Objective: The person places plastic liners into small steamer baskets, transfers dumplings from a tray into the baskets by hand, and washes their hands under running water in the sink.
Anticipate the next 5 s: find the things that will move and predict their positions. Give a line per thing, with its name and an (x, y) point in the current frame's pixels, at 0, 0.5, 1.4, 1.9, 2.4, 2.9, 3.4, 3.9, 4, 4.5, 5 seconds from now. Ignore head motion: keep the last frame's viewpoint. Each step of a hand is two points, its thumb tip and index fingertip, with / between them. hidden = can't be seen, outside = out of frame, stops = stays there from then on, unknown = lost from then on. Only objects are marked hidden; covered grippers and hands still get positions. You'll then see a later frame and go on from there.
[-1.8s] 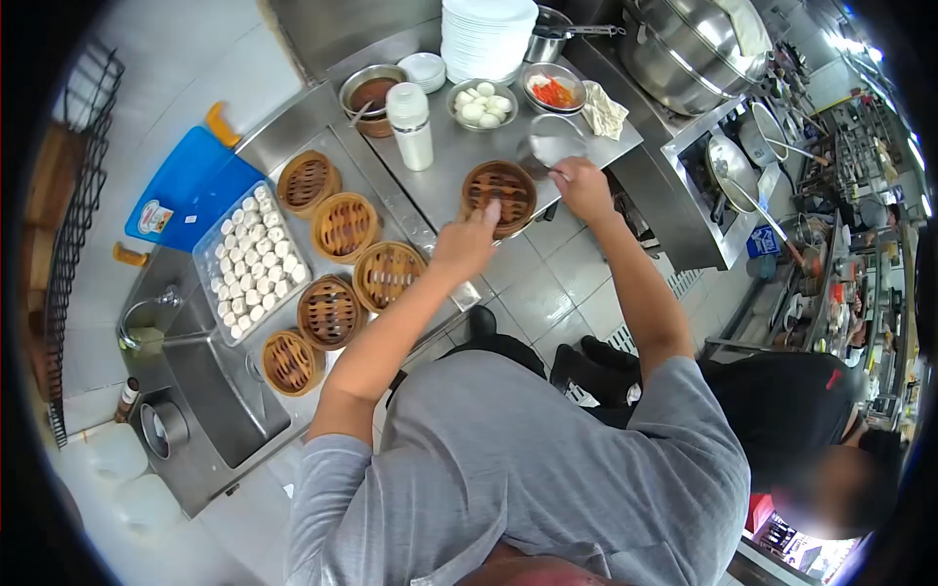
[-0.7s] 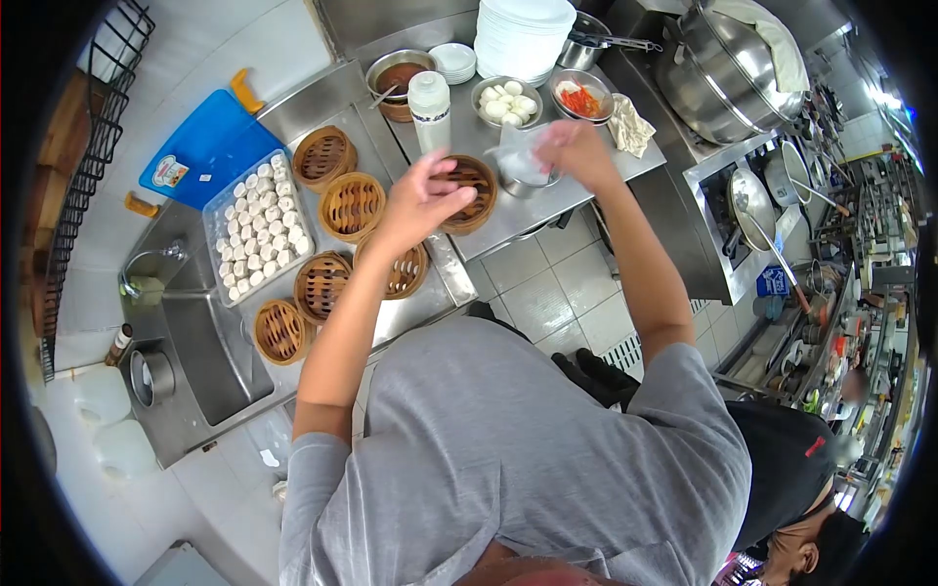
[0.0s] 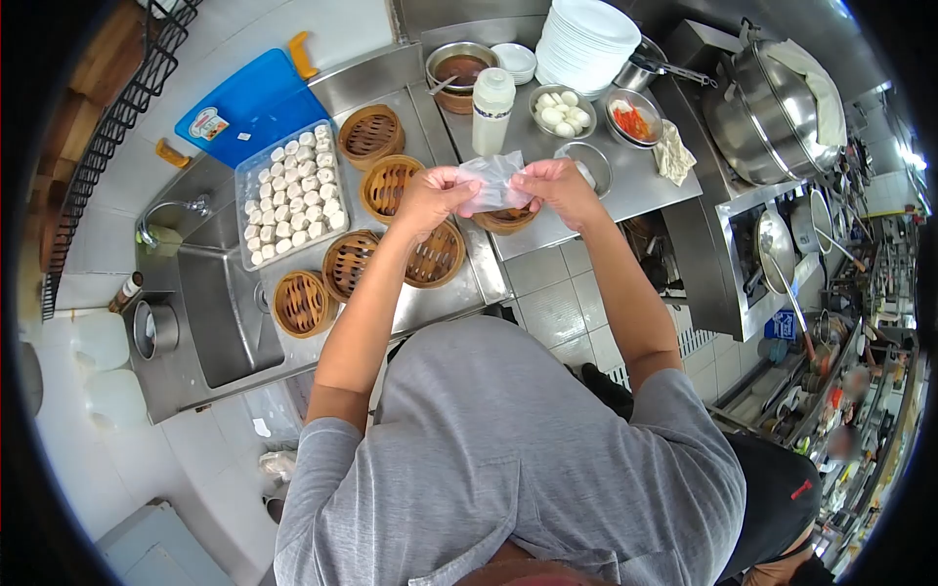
translucent plastic liner: hidden (455, 193) (400, 248) (408, 251) (426, 251) stops
translucent plastic liner: hidden hidden hidden hidden hidden hidden hidden hidden hidden (460, 209) (391, 243)
left hand: (479, 185)/(483, 181) (455, 199)/(456, 194) (382, 256)/(386, 243) (393, 261)/(397, 248) (419, 287)/(415, 268) (433, 279)/(427, 257) (413, 253)/(408, 230) (416, 249)/(410, 226) (413, 249)/(408, 226) (477, 227)/(471, 188) (383, 247)/(381, 213)
right hand: (512, 182)/(513, 187) (504, 186)/(505, 186) (517, 190)/(521, 173) (424, 244)/(429, 233) (442, 241)/(441, 230) (570, 160)/(572, 151) (592, 173)/(592, 168) (579, 174)/(577, 172) (583, 167)/(583, 165) (471, 215)/(481, 211) (391, 234)/(401, 233)

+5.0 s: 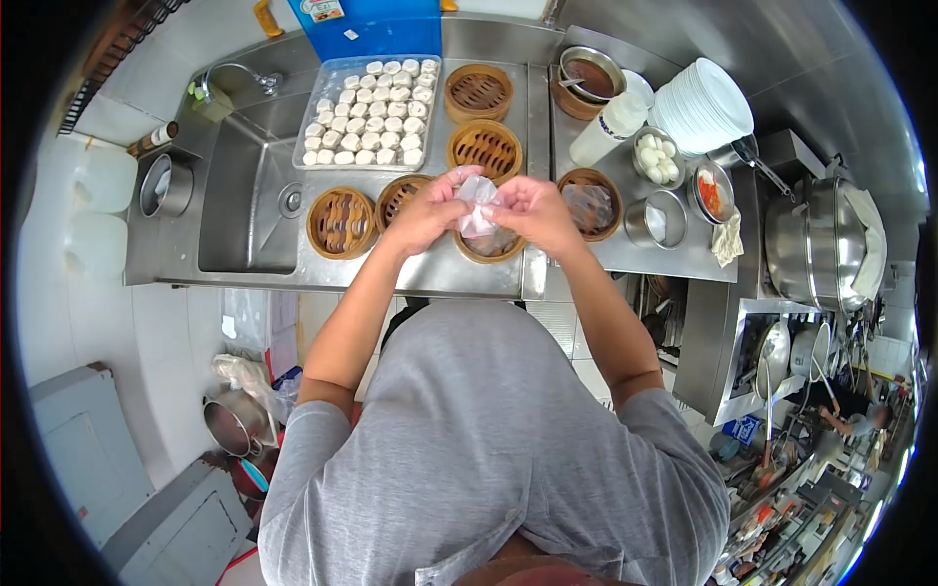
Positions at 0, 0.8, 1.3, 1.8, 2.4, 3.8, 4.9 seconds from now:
translucent plastic liner: (476, 205) (451, 191) (462, 190) (480, 153) stops
translucent plastic liner: hidden (435, 182) (414, 198) (385, 215) (401, 206) (418, 207) (418, 207)
left hand: (474, 206)/(481, 172) (437, 195)/(438, 173) (413, 200)/(406, 172) (379, 219)/(370, 190) (396, 217)/(386, 187) (412, 213)/(411, 183) (413, 201)/(432, 202)
right hand: (489, 198)/(495, 201) (470, 199)/(472, 199) (476, 178)/(477, 177) (489, 155)/(501, 149) (412, 208)/(420, 199) (665, 211)/(665, 209) (445, 212)/(444, 207)

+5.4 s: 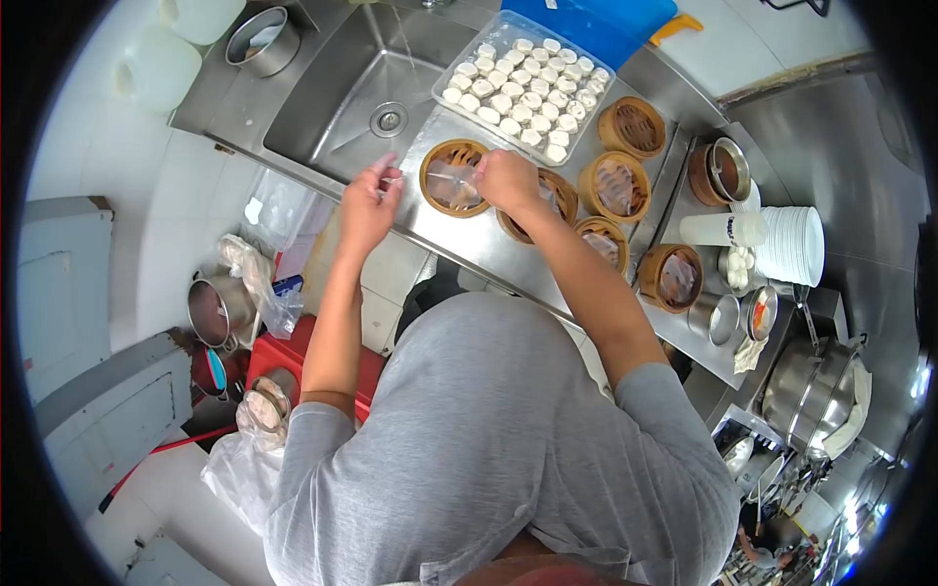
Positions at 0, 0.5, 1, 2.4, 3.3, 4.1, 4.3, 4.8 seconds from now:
translucent plastic liner: hidden hidden hidden (645, 241) (636, 122) stops
bunch of translucent plastic liners: hidden hidden hidden (635, 238) (512, 187) (558, 198) (595, 219) (731, 317)
left hand: (400, 182)/(394, 157) (455, 205)/(453, 202) (478, 183)/(485, 151) (639, 233)/(652, 215) (494, 181)/(498, 151) (538, 188)/(548, 155) (584, 207)/(596, 177) (675, 279)/(681, 251)
right hand: (483, 177)/(483, 176) (481, 179)/(490, 161) (721, 316)/(724, 314) (662, 254)/(656, 259) (649, 130)/(655, 134) (648, 142)/(673, 141) (640, 215)/(627, 199) (737, 331)/(738, 329)

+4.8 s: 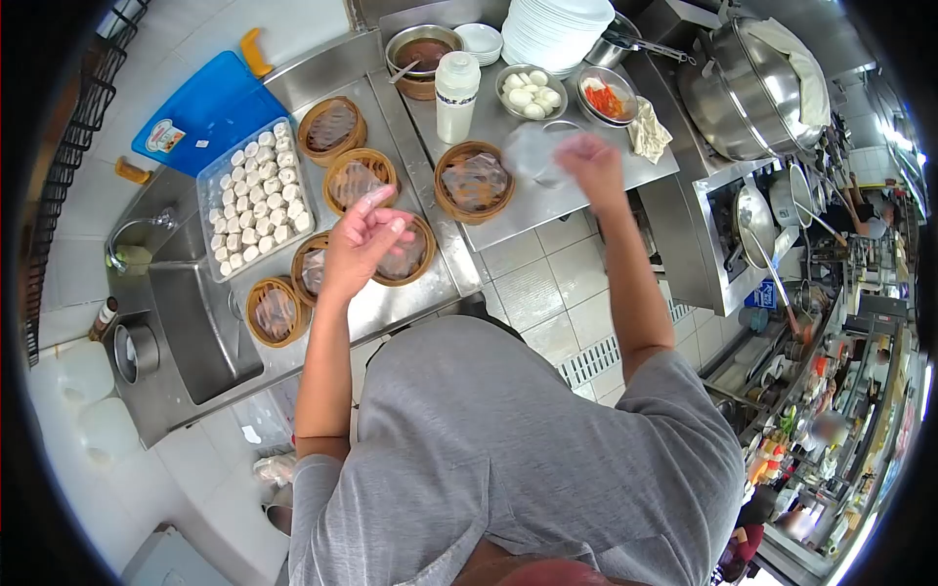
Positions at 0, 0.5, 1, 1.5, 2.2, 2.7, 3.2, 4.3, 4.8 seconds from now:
bamboo steamer basket: (333, 129) (333, 129) (333, 129) (333, 129) (318, 130) (346, 215) (325, 237) (278, 251) (278, 251)
bamboo steamer basket: (400, 249) (400, 249) (400, 249) (400, 249) (406, 263) (408, 272) (393, 283) stops
translucent plastic liner: (402, 252) (402, 252) (402, 252) (402, 252) (405, 263) (408, 273) (396, 280) stops
translucent plastic liner: (331, 126) (330, 123) (332, 126) (334, 127) (320, 126) (351, 215) (335, 232) hidden hidden
bunch of translucent plastic liners: (536, 152) (560, 142) (560, 142) (560, 142) (560, 142) (560, 142) (560, 142) hidden hidden
white dumpling: hidden hidden hidden hidden hidden hidden hidden (194, 221) (188, 336)
left hand: (399, 223)/(393, 189) (361, 148)/(332, 126) (360, 154)/(332, 121) (326, 161)/(329, 142) (305, 156)/(308, 142) (341, 263)/(340, 244) (225, 285)/(207, 266) (182, 329)/(180, 314) (184, 340)/(185, 322)
right hand: (557, 155)/(558, 151) (557, 153)/(577, 143) (570, 137)/(578, 119) (446, 264)/(438, 244) (428, 294)/(427, 279) (433, 301)/(433, 288) (352, 280)/(348, 264) (193, 229)/(197, 213) (210, 238)/(203, 228)

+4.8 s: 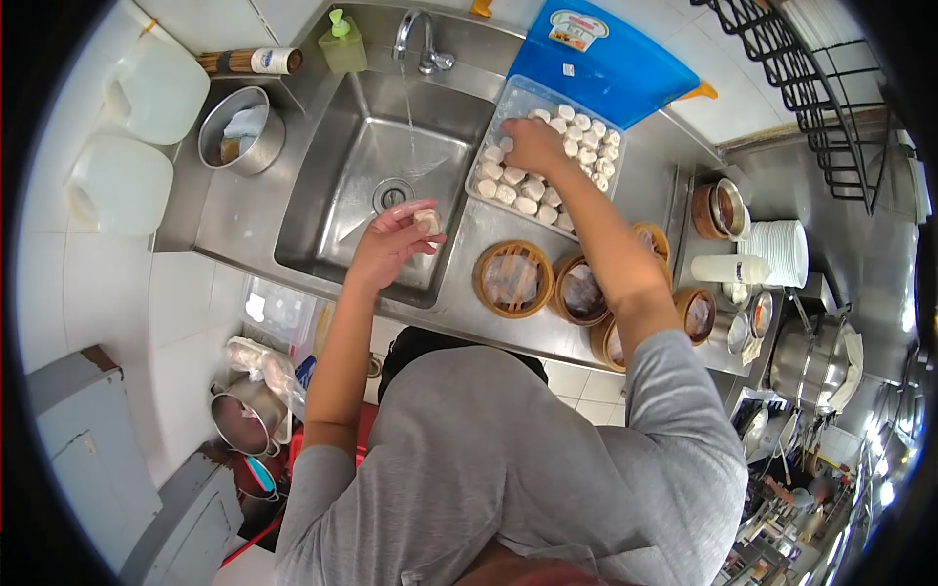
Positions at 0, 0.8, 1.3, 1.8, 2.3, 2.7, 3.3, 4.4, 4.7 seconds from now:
white dumpling: (427, 221) (443, 260) (498, 271) stops
white dumpling: (507, 144) (548, 134) (539, 263) (533, 266) stops
left hand: (424, 224)/(432, 203) (454, 275)/(456, 243) (502, 286)/(507, 246) (500, 281)/(512, 240) (505, 281)/(520, 241) (453, 296)/(440, 244) (417, 295)/(398, 250) (430, 291)/(416, 245) (391, 308)/(370, 269)
right hand: (512, 153)/(507, 134) (553, 140)/(546, 124) (538, 282)/(534, 260) (537, 281)/(531, 263) (541, 268)/(539, 247) (521, 149)/(517, 144) (527, 171)/(528, 168) (518, 170)/(513, 156) (491, 159)/(503, 142)

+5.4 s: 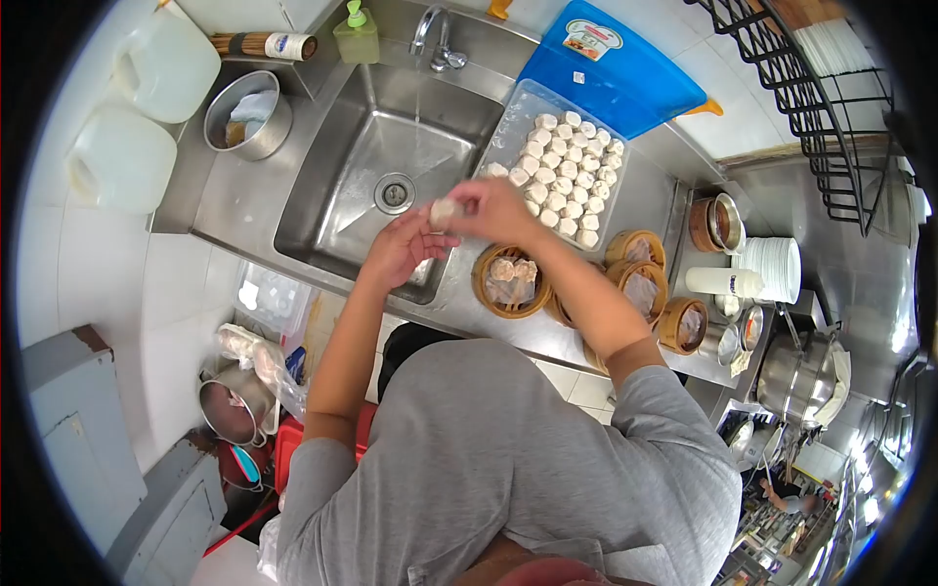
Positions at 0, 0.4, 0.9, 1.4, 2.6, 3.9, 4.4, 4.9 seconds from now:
white dumpling: (444, 214) (415, 250) (411, 271) (487, 297) (503, 293) stops
white dumpling: hidden hidden (514, 143) (544, 284) (526, 292) stops
white dumpling: hidden (491, 189) (491, 189) (491, 189) (491, 189) hidden (485, 159) (533, 215)
white dumpling: hidden (510, 196) (510, 196) (510, 196) (510, 196) hidden (506, 196) (588, 264)
left hand: (421, 212)/(441, 207) (416, 250)/(423, 232) (419, 287)/(420, 254) (495, 316)/(493, 274) (496, 216)/(495, 176) (500, 192)/(501, 176) (486, 168)/(496, 158) (530, 225)/(551, 200)
right hand: (444, 226)/(447, 207) (492, 180)/(506, 162) (513, 133)/(510, 134) (552, 289)/(549, 269) (548, 249)/(551, 234) (510, 199)/(514, 194) (498, 211)/(510, 192) (584, 279)/(583, 253)

